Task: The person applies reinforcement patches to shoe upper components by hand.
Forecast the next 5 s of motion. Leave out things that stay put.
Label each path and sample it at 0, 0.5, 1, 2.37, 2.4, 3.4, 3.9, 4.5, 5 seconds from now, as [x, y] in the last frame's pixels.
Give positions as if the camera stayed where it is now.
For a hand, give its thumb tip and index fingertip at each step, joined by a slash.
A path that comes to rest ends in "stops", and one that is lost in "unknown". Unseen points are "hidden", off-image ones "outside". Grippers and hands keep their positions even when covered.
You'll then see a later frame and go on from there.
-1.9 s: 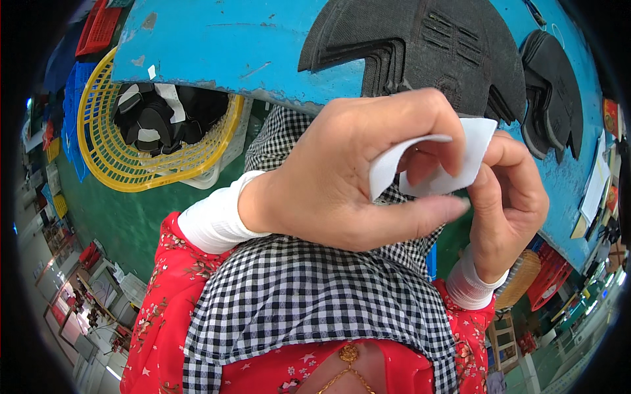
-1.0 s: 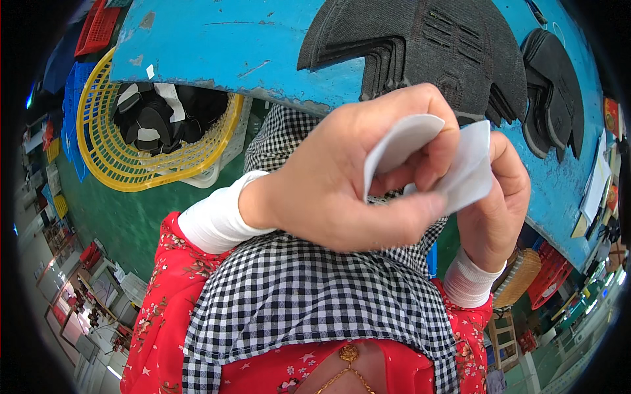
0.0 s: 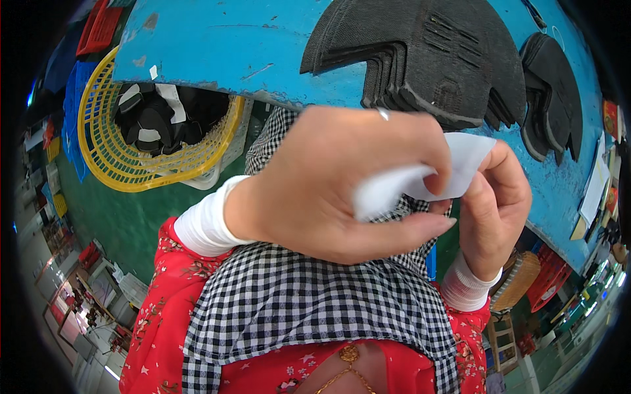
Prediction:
bunch of white reinforcement patches: [385, 189] [383, 167] [418, 205] [394, 152] [395, 156] [397, 131] [414, 39] [359, 32] [332, 38]
translucent white reinforcement patch: [461, 163] [450, 139] [418, 116] [449, 186] [448, 189] [477, 140] [463, 56] [453, 58] [452, 57]
left hand: [421, 217]/[430, 187] [428, 180]/[428, 171] [409, 169]/[417, 158] [434, 185]/[413, 182] [440, 194]/[414, 190] [438, 179]/[423, 105] [419, 41]/[402, 34] [374, 31]/outside [361, 33]/outside
right hand: [467, 174]/[462, 163] [459, 178]/[468, 162] [452, 163]/[459, 153] [449, 199]/[474, 166] [442, 201]/[472, 167] [513, 138]/[545, 128] [492, 69]/[518, 52] [492, 85]/[514, 57] [403, 103]/[455, 29]

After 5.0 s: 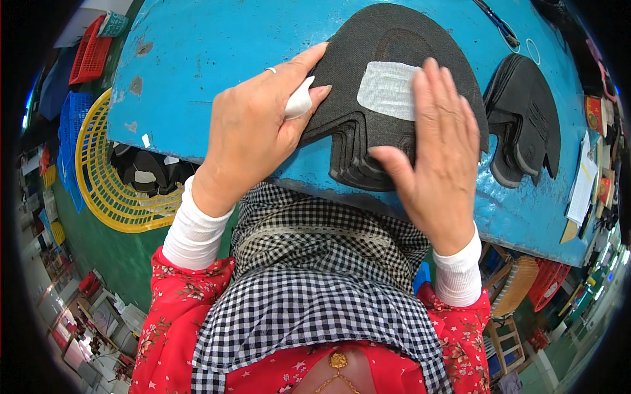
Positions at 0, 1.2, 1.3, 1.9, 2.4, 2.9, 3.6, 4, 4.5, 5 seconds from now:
bunch of white reinforcement patches: [299, 100] [280, 93] [229, 89] [231, 150] [289, 174] [346, 249] [375, 258] [357, 238] [350, 231] [343, 239]
translucent white reinforcement patch: hidden hidden hidden [301, 219] [418, 203] [394, 195] [375, 182] [394, 186] [404, 211] [385, 281]
black shoe upper: [527, 113] [549, 113] [569, 128] [417, 82] stops
left hand: [325, 91]/[324, 48] [316, 88]/[319, 48] [274, 60]/[265, 26] [274, 142]/[278, 92] [324, 208]/[360, 157] [365, 243]/[374, 235] [370, 232]/[372, 228] [366, 231]/[374, 229] [373, 249]/[378, 246] [367, 277]/[382, 245]
right hand: [369, 156]/[415, 74] [576, 149]/[577, 141] [586, 168]/[593, 156] [482, 112]/[516, 81] [431, 202]/[462, 169] [395, 240]/[403, 232] [411, 227]/[406, 219] [411, 231]/[406, 217] [416, 235]/[417, 220] [397, 233]/[397, 209]

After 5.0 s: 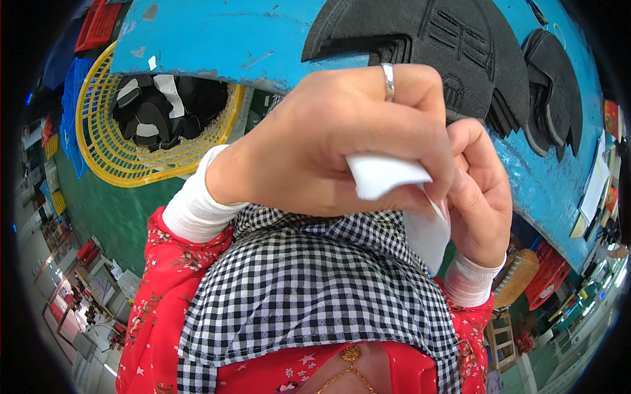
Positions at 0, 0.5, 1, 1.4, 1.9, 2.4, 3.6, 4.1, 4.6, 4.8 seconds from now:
bunch of white reinforcement patches: [385, 173] [362, 92] [375, 100] [377, 102] [383, 101] [324, 70] [434, 33] [384, 23] [356, 27] [355, 27]
translucent white reinforcement patch: [430, 231] [465, 186] [467, 192] [466, 180] [450, 179] [394, 152] [464, 59] [450, 61] [455, 50] [455, 50]
left hand: [409, 226]/[433, 182] [426, 153]/[410, 123] [433, 153]/[421, 136] [436, 153]/[424, 134] [430, 134]/[418, 117] [379, 104]/[365, 90] [424, 32]/outside [390, 25]/outside [377, 27]/outside [381, 28]/outside
right hand: [445, 174]/[442, 149] [434, 181]/[431, 130] [436, 180]/[441, 145] [432, 173]/[441, 149] [434, 187]/[440, 158] [440, 215]/[448, 215] [503, 61]/[520, 39] [504, 74]/[515, 43] [395, 115]/[452, 25] [454, 126]/[502, 65]

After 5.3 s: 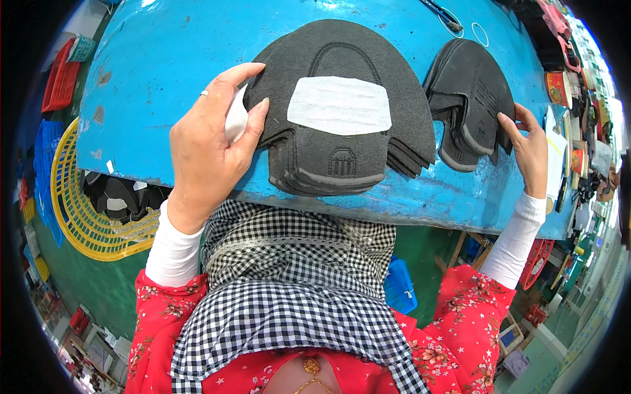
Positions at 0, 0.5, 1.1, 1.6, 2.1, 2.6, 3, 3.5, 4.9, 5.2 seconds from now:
bunch of white reinforcement patches: [236, 116] [163, 125] [253, 195] [300, 194] [293, 224] [297, 234] [300, 240] [299, 241] [301, 215] [224, 162]
translucent white reinforcement patch: hidden hidden hidden hidden [356, 199] [345, 189] [341, 182] [338, 180] [354, 229] [301, 179]
black shoe upper: [476, 98] [524, 96] [345, 93] stops
left hand: [261, 105]/[257, 70] [216, 105]/[194, 61] [270, 194]/[318, 145] [323, 210]/[353, 132] [323, 248]/[319, 237] [314, 240]/[320, 235] [313, 239]/[320, 230] [310, 238]/[317, 232] [330, 238]/[328, 228] [258, 171]/[267, 174]
right hand: [501, 115]/[512, 105] [541, 135]/[555, 122] [378, 179]/[396, 154] [318, 216]/[314, 206] [351, 223]/[357, 210] [355, 233]/[356, 213] [349, 232]/[350, 213] [346, 233]/[346, 212] [365, 258]/[366, 237] [392, 274]/[397, 272]

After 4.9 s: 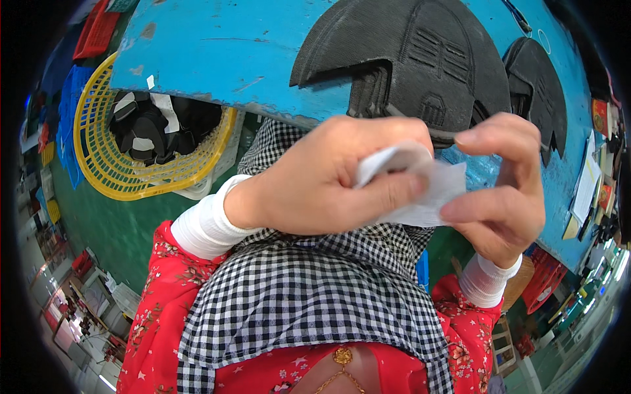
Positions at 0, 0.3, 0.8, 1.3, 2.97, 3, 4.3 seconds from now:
bunch of white reinforcement patches: [389, 163] [322, 78] [294, 68] [399, 50] [335, 53] [334, 53] [240, 47]
translucent white reinforcement patch: [437, 192] [395, 124] [455, 151] [449, 77] [445, 70] [445, 70] hidden
black shoe upper: [539, 91] [539, 91] [539, 91] [539, 91] [539, 91] [539, 91] [437, 67]
left hand: [419, 193]/[415, 183] [367, 94]/[369, 105] [361, 93]/[350, 43] [402, 54]/[382, 49] [355, 53]/[368, 14] [353, 51]/[367, 14] [293, 21]/outside
right hand: [442, 226]/[452, 201] [460, 250]/[469, 247] [500, 148]/[513, 143] [484, 85]/[504, 60] [362, 140]/[390, 59] [358, 142]/[380, 62] [509, 82]/[520, 57]

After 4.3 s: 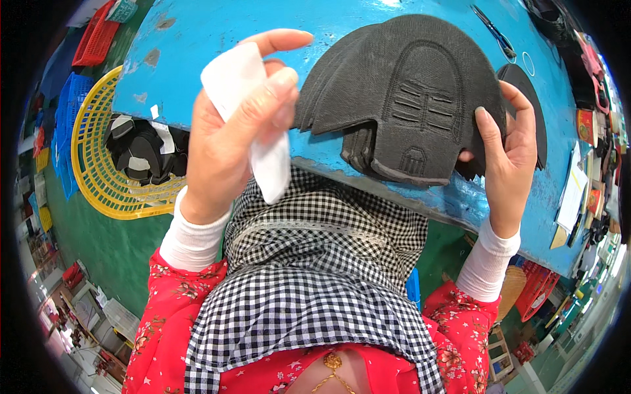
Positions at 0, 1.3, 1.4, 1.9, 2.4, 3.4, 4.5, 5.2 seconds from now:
bunch of white reinforcement patches: [242, 94] [374, 236] [377, 239] [380, 238] [369, 225] [367, 217] [371, 195] [371, 209]
translucent white reinforcement patch: hidden [426, 190] [424, 187] [418, 176] [423, 186] [413, 183] [414, 195] [411, 191]
left hand: [289, 75]/[303, 39] [390, 241]/[391, 233] [388, 235]/[389, 228] [394, 228]/[400, 223] [390, 236]/[390, 233] [385, 239]/[382, 237] [391, 228]/[382, 221] [392, 213]/[389, 211]
right hand: [486, 111]/[499, 85] [417, 232]/[427, 225] [418, 228]/[425, 222] [424, 226]/[432, 212] [426, 229]/[426, 210] [414, 230]/[417, 212] [415, 223]/[411, 213] [403, 208]/[418, 182]

